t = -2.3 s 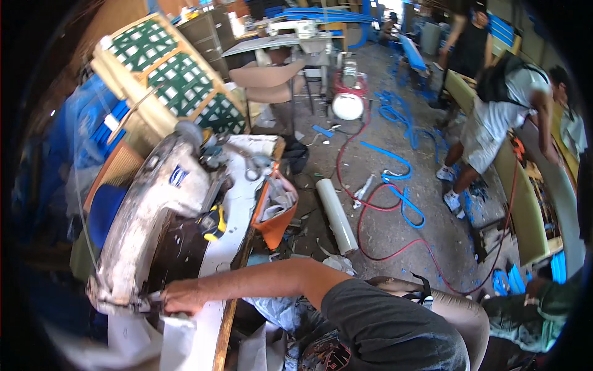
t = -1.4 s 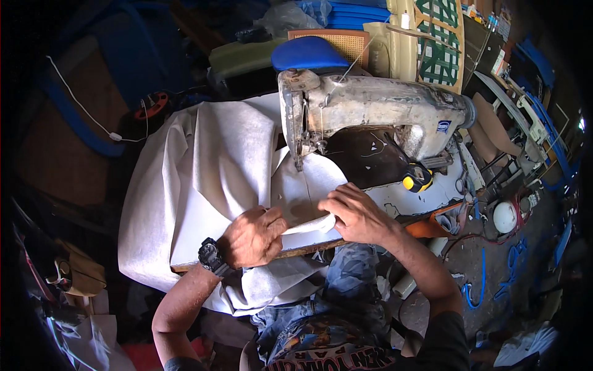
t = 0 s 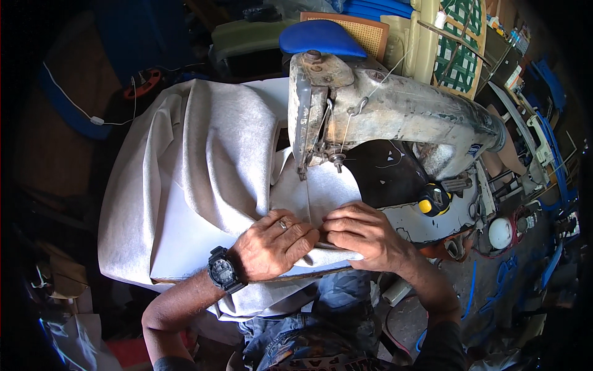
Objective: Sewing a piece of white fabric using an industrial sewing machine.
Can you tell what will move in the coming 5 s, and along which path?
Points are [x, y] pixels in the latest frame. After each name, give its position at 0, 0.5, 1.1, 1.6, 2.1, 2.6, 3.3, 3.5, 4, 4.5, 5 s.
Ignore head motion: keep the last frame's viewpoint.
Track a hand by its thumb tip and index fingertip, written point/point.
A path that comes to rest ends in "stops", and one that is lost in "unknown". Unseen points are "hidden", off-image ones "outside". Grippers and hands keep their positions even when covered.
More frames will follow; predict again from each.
white fabric: [227, 172] [230, 174] [225, 173] [229, 172] [228, 172] [227, 171] [221, 166] [221, 164] [223, 157] stops
left hand: [297, 250]/[314, 232] [286, 246]/[306, 230] [288, 252]/[303, 237] [287, 251]/[301, 235] [288, 247]/[302, 233] [289, 243]/[299, 228] [285, 226]/[300, 207] [284, 218]/[299, 198] [290, 219]/[303, 203] [288, 214]/[298, 195] [299, 216]/[306, 201]
right hand: [335, 251]/[330, 240] [339, 254]/[325, 244] [346, 260]/[329, 247] [350, 259]/[326, 242] [350, 253]/[326, 239] [339, 247]/[329, 237] [341, 224]/[326, 215] [338, 215]/[325, 208] [332, 215]/[322, 208] [326, 214]/[323, 202] [320, 219]/[327, 204]

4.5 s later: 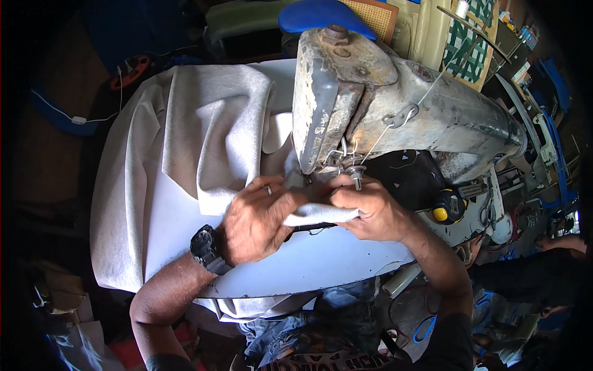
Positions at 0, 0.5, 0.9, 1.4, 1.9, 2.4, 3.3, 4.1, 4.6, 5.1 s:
left hand: [291, 222]/[302, 200] [304, 223]/[311, 207] [293, 242]/[306, 225] [293, 242]/[307, 217] [289, 218]/[302, 198] [292, 221]/[307, 199] [292, 211]/[300, 187] [295, 221]/[308, 202] [289, 215]/[303, 193] [287, 218]/[302, 198]
right hand: [333, 219]/[331, 207] [327, 226]/[335, 211] [339, 232]/[338, 224] [340, 231]/[338, 223] [340, 208]/[331, 205] [339, 206]/[332, 205] [339, 200]/[333, 200] [334, 209]/[331, 209] [325, 218]/[321, 205] [327, 226]/[326, 215]

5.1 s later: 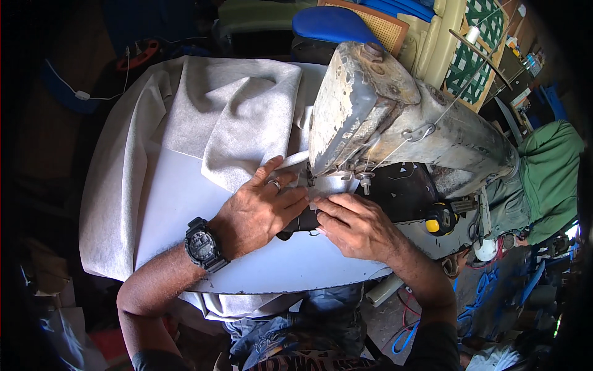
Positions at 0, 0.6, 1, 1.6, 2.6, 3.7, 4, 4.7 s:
white fabric: [213, 139] [186, 138] [170, 112] [153, 130] [166, 140] [175, 149] [177, 149] [132, 194]
large metal scissors: [483, 211] [483, 211] [483, 211] [483, 211] [483, 211] [483, 211] [479, 217] [393, 300]
sewing machine handwheel: [511, 160] [511, 160] [511, 160] [495, 140] [499, 155] [512, 170] stops
left hand: [286, 219]/[301, 200] [273, 189]/[295, 174] [271, 133]/[269, 112] [252, 142]/[247, 125] [255, 145]/[249, 139] [183, 203]/[179, 203] [189, 201]/[196, 184] [189, 186]/[187, 182]
right hand: [324, 229]/[324, 219] [309, 214]/[315, 203] [509, 163]/[506, 165] [503, 123]/[490, 126] [510, 134]/[498, 143] [503, 164]/[499, 172] [463, 221]/[470, 215] [392, 336]/[364, 322]

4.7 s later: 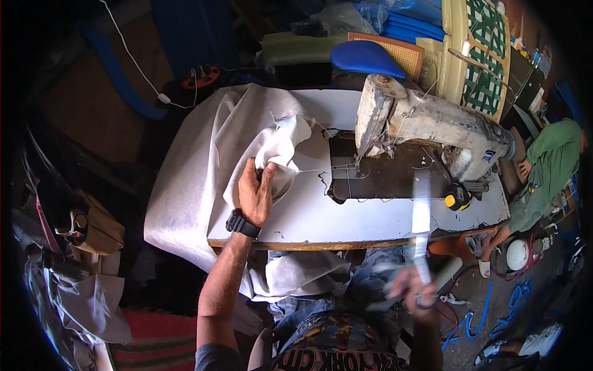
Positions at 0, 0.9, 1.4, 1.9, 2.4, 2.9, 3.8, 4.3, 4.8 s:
white fabric: [222, 167] [240, 159] [244, 153] [263, 127] [254, 134] [261, 227] [219, 298] [294, 307] [442, 260]
large metal scissors: [422, 243] [350, 238] [352, 243] [495, 209] [492, 195] stops
left hand: [272, 163]/[266, 165] [281, 167]/[273, 171] [267, 176]/[262, 160] [267, 173]/[254, 150] [255, 186]/[248, 168] [336, 279]/[351, 256] [104, 304]/[96, 285] [151, 289]/[158, 265] [281, 286]/[290, 265]
right hand: [425, 287]/[401, 282] [351, 280]/[348, 278] [338, 284]/[349, 278] [482, 214]/[483, 226] [422, 222]/[435, 200] [382, 258]/[360, 243] [327, 266]/[319, 261] [517, 232]/[514, 225] [515, 237]/[513, 220]

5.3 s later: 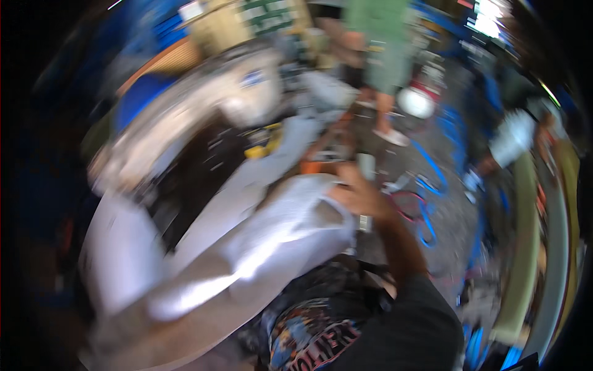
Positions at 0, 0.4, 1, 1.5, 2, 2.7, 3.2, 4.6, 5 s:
white fabric: [246, 264] [84, 196] [159, 282] [175, 277] [147, 319] [142, 292] [157, 252] [154, 291] [120, 317]
right hand: [320, 184]/[311, 171] [326, 159]/[320, 122] [296, 220]/[297, 218] [282, 235]/[286, 228] [311, 316]/[310, 301] [128, 223]/[114, 216] [223, 259]/[219, 240] [240, 293]/[220, 295] [178, 278]/[173, 275]

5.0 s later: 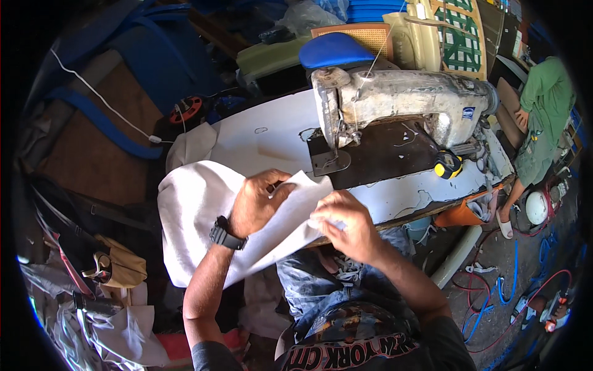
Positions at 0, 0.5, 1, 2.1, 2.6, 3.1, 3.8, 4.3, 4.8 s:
white fabric: [218, 213] [233, 219] [223, 216] [209, 218] [229, 220] [218, 217] [227, 205] [264, 199] [230, 211]
large metal scissors: [484, 156] [484, 156] [484, 156] [484, 156] [484, 156] [484, 156] [484, 156] [494, 171] [407, 224]
left hand: [292, 189]/[291, 179] [277, 204]/[283, 199] [288, 209]/[291, 201] [272, 203]/[272, 199] [231, 192]/[233, 187] [326, 209]/[320, 171] [318, 213]/[315, 209] [317, 208]/[313, 205] [327, 211]/[329, 206]
right hand: [316, 220]/[315, 215] [299, 211]/[302, 206] [318, 214]/[316, 201] [316, 230]/[321, 218] [332, 224]/[333, 218] [332, 207]/[339, 202] [470, 166]/[472, 167] [486, 192]/[490, 189] [394, 267]/[422, 250]

